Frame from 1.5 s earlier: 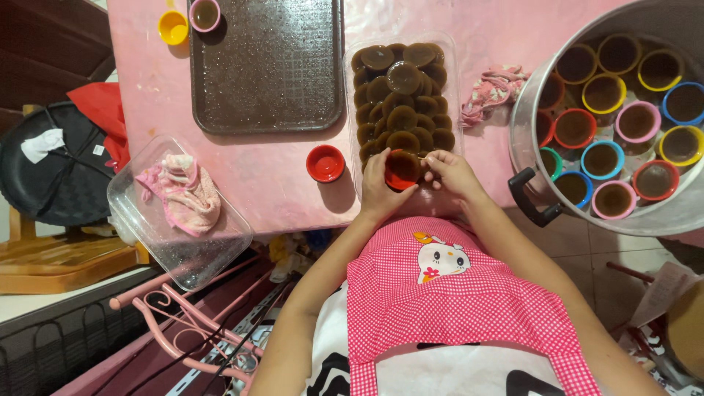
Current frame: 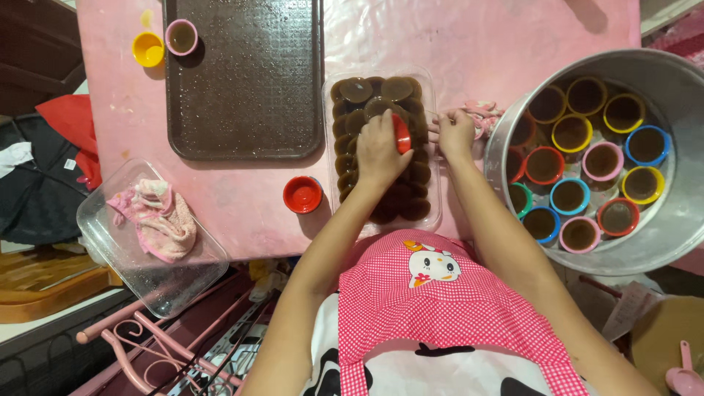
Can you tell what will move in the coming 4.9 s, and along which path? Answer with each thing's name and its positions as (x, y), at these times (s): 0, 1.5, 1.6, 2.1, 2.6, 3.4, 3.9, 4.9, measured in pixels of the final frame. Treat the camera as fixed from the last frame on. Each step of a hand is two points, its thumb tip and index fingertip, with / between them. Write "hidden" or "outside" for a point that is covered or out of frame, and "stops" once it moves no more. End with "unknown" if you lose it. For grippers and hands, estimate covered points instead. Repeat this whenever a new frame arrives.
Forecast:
red plastic mold cup: (400, 134) (388, 156) (388, 155) (386, 155) (383, 157) (345, 175) (323, 178) (311, 177)
wooden toothpick: hidden hidden hidden hidden hidden (427, 153) (386, 176) (292, 206)
left hand: (407, 156)/(389, 110) (398, 188)/(365, 148) (398, 187)/(365, 147) (398, 184)/(365, 145) (395, 186)/(361, 147) (359, 206)/(313, 183) (328, 209)/(280, 195) (281, 220)/(241, 204)
right hand: (438, 113)/(436, 114) (443, 150)/(445, 148) (443, 148)/(444, 146) (437, 134)/(436, 134) (436, 133)/(434, 133) (433, 160)/(437, 155) (396, 182)/(396, 180) (297, 212)/(299, 211)

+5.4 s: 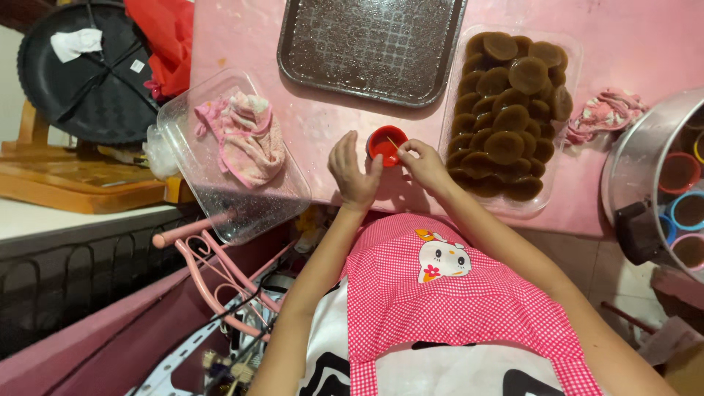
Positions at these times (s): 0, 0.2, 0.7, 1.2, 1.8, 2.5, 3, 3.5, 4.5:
wooden toothpick: (393, 143) (384, 139) (356, 127) (340, 120) (332, 118) (385, 128) (432, 137) (496, 146) (593, 163)
cream towel with pink trim: (246, 137) (246, 137) (246, 137) (246, 137) (261, 140) (341, 154) (385, 153) (362, 167) (378, 168)
left hand: (382, 156)/(356, 133) (356, 152)/(332, 131) (306, 146)/(282, 130) (285, 155)/(252, 142) (273, 158)/(275, 147) (358, 164)/(348, 178) (373, 156)/(366, 160) (423, 151)/(398, 129) (579, 167)/(566, 137)
right hand: (400, 152)/(398, 153) (390, 146)/(387, 149) (362, 135)/(361, 138) (345, 129)/(345, 132) (336, 125)/(336, 129) (366, 150)/(364, 153) (436, 148)/(434, 151) (501, 156)/(496, 157) (601, 172)/(598, 171)

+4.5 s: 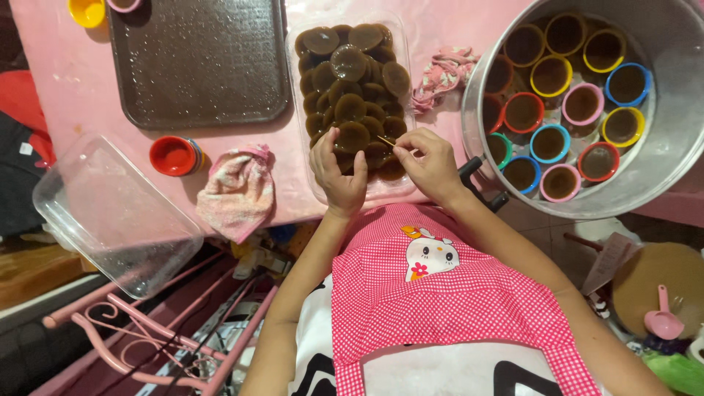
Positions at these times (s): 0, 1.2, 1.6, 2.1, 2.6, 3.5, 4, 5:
pink plastic mold cup: (124, 3) (124, 3) (126, 6) (137, 0) (196, 38) (343, 167) (343, 173) (341, 148)
wooden toothpick: (387, 141) (220, 66) (237, 68) (244, 70) (274, 96) (394, 159) (374, 167) hidden
round brown rice cake: hidden outside outside outside (171, 19) (335, 163) (336, 173) (333, 147)
left hand: (360, 152)/(333, 130) (161, 30)/(113, 16) (145, 12)/(88, 13) outside (213, 35)/(155, 15) (361, 180)/(314, 143) (360, 187)/(309, 155) (357, 163)/(309, 128)
right hand: (396, 148)/(394, 147) (227, 71)/(226, 68) (244, 73)/(243, 71) (250, 75)/(250, 73) (276, 98)/(277, 96) (403, 164)/(403, 158) (385, 172)/(382, 165) (414, 118)/(413, 115)

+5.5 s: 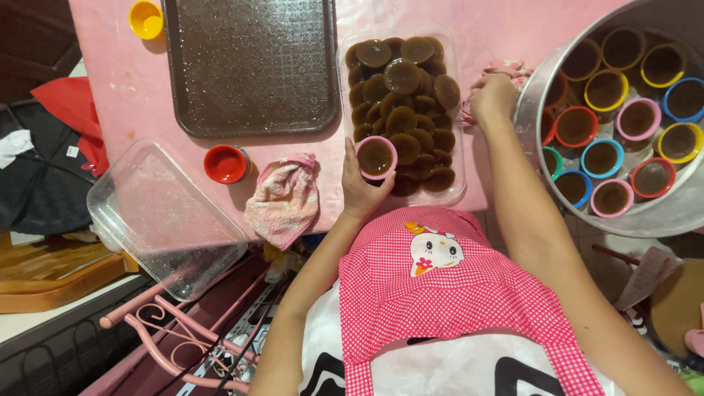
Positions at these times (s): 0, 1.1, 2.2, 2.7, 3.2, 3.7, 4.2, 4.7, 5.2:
round brown rice cake: (447, 92) (432, 106) (427, 115) (425, 102) (420, 101) (415, 100) (421, 98) (401, 107) (418, 101)
left hand: (393, 171)/(345, 141) (399, 167)/(354, 131) (395, 167)/(352, 135) (393, 167)/(348, 132) (393, 167)/(349, 132) (389, 166)/(347, 134) (402, 165)/(359, 126) (390, 166)/(343, 132) (397, 166)/(355, 128)
right hand: (476, 92)/(468, 90) (450, 99)/(445, 95) (436, 99)/(430, 99) (449, 85)/(448, 84) (441, 91)/(436, 89) (445, 81)/(446, 81) (452, 98)/(452, 96) (411, 94)/(406, 91) (443, 96)/(442, 93)

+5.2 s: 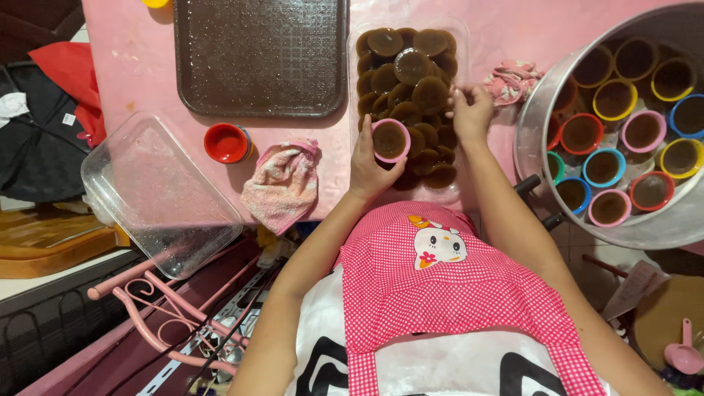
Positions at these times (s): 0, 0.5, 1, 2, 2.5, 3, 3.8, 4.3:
pink plastic mold cup: (389, 141) (385, 141) (397, 139) (410, 126) (382, 125) (385, 136) (377, 140) (362, 154)
wooden toothpick: hidden (429, 74) (432, 117) (438, 117) (435, 108) (446, 102) (436, 92) (391, 142)
round brown rice cake: (430, 95) (413, 91) (418, 89) stops
round brown rice cake: (388, 140) (385, 141) (396, 138) (419, 119) (420, 116) (430, 112) (418, 118) (418, 118)
left hand: (405, 157)/(366, 115) (400, 157)/(362, 119) (414, 156)/(371, 114) (418, 144)/(397, 92) (394, 145)/(356, 99) (403, 152)/(360, 110) (398, 155)/(351, 114) (384, 165)/(335, 136)
right hand: (456, 91)/(455, 88) (431, 79)/(431, 80) (442, 120)/(440, 113) (441, 119)/(439, 116) (441, 110)/(438, 108) (448, 104)/(449, 101) (442, 96)/(443, 94) (400, 145)/(405, 144)

